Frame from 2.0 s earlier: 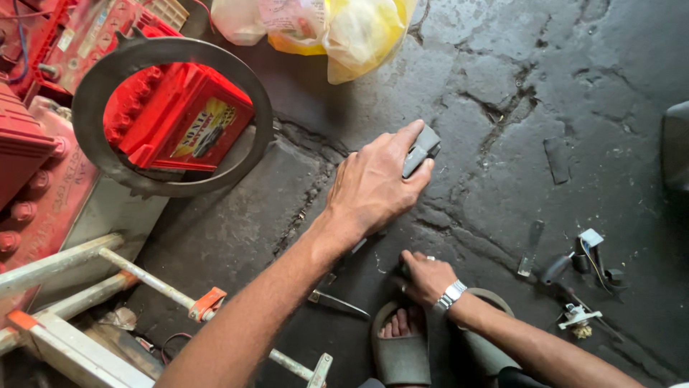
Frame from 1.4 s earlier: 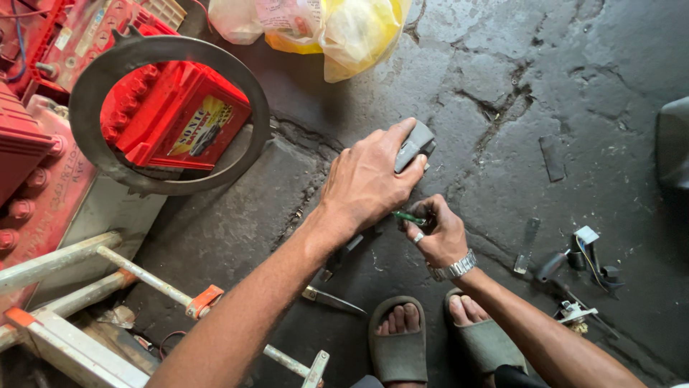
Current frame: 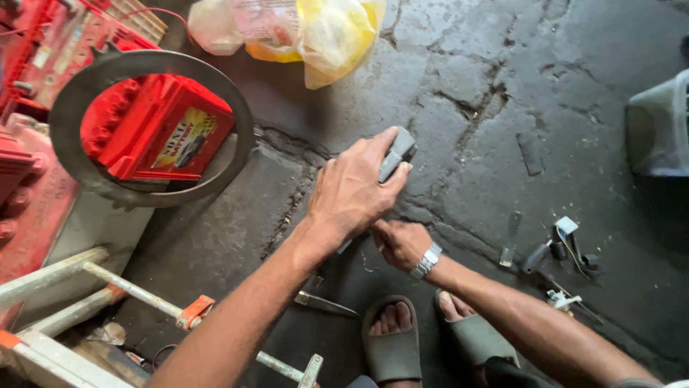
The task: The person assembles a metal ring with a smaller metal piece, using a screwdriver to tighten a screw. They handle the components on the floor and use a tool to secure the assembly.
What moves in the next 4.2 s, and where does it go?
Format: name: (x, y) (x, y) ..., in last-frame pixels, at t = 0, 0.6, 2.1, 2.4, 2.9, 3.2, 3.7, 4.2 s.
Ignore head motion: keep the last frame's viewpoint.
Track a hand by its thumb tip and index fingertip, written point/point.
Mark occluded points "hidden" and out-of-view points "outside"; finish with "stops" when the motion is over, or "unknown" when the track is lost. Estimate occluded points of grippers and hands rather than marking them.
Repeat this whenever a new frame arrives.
grey metal ring assembly: (361, 207) (366, 209) (375, 206) (376, 207) (376, 205) (372, 209) (376, 207) (378, 205)
green-handled screwdriver: hidden hidden (409, 189) (410, 188) (409, 196) (407, 197) (409, 189) (421, 201)
right hand: (382, 241)/(379, 235) (399, 231)/(394, 211) (408, 198)/(407, 192) (408, 196)/(407, 190) (411, 211)/(408, 183) (408, 196)/(409, 184) (407, 193)/(408, 190) (420, 192)/(416, 189)

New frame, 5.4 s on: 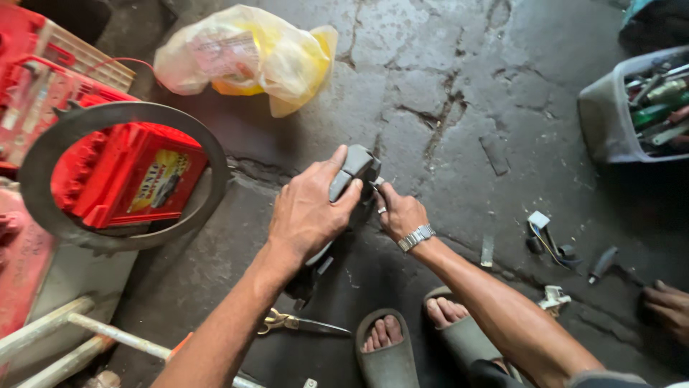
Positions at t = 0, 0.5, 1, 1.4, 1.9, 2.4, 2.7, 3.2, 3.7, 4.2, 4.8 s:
green-handled screwdriver: (380, 195) (380, 193) (373, 189) (376, 186) (380, 184) (394, 190) (393, 205) (386, 200) (386, 196) (377, 196) (354, 231)
left hand: (357, 184)/(341, 145) (360, 184)/(343, 146) (361, 187)/(343, 147) (356, 186)/(339, 149) (363, 189)/(345, 150) (338, 162)/(331, 136) (359, 183)/(350, 147) (332, 171)/(352, 158) (335, 172)/(350, 158) (337, 173)/(347, 159) (366, 203)/(363, 173)
right hand: (377, 194)/(380, 187) (380, 200)/(379, 192) (382, 199)/(377, 183) (384, 206)/(378, 189) (382, 182)/(375, 188) (390, 185)/(388, 182) (391, 209)/(392, 200) (376, 198)/(376, 187) (379, 201)/(381, 187) (382, 216)/(372, 184) (345, 239)/(338, 246)

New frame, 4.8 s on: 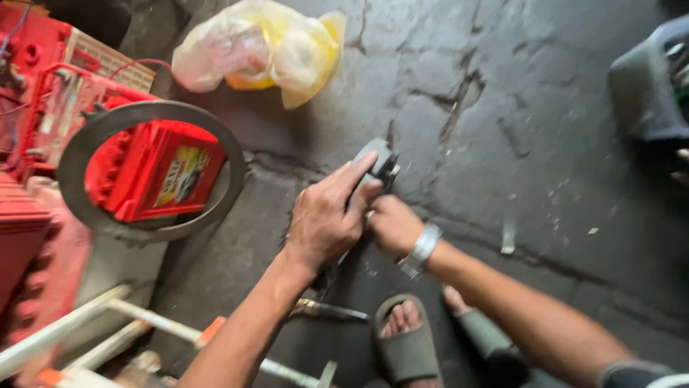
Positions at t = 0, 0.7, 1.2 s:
grey metal ring assembly: (352, 216) (335, 209) (334, 203)
green-handled screwdriver: (365, 217) (349, 246) hidden
left hand: (371, 188)/(368, 157) (358, 167)/(347, 131) (367, 170)/(354, 132)
right hand: (357, 226)/(350, 233) (350, 245)/(354, 246) (368, 240)/(370, 239)

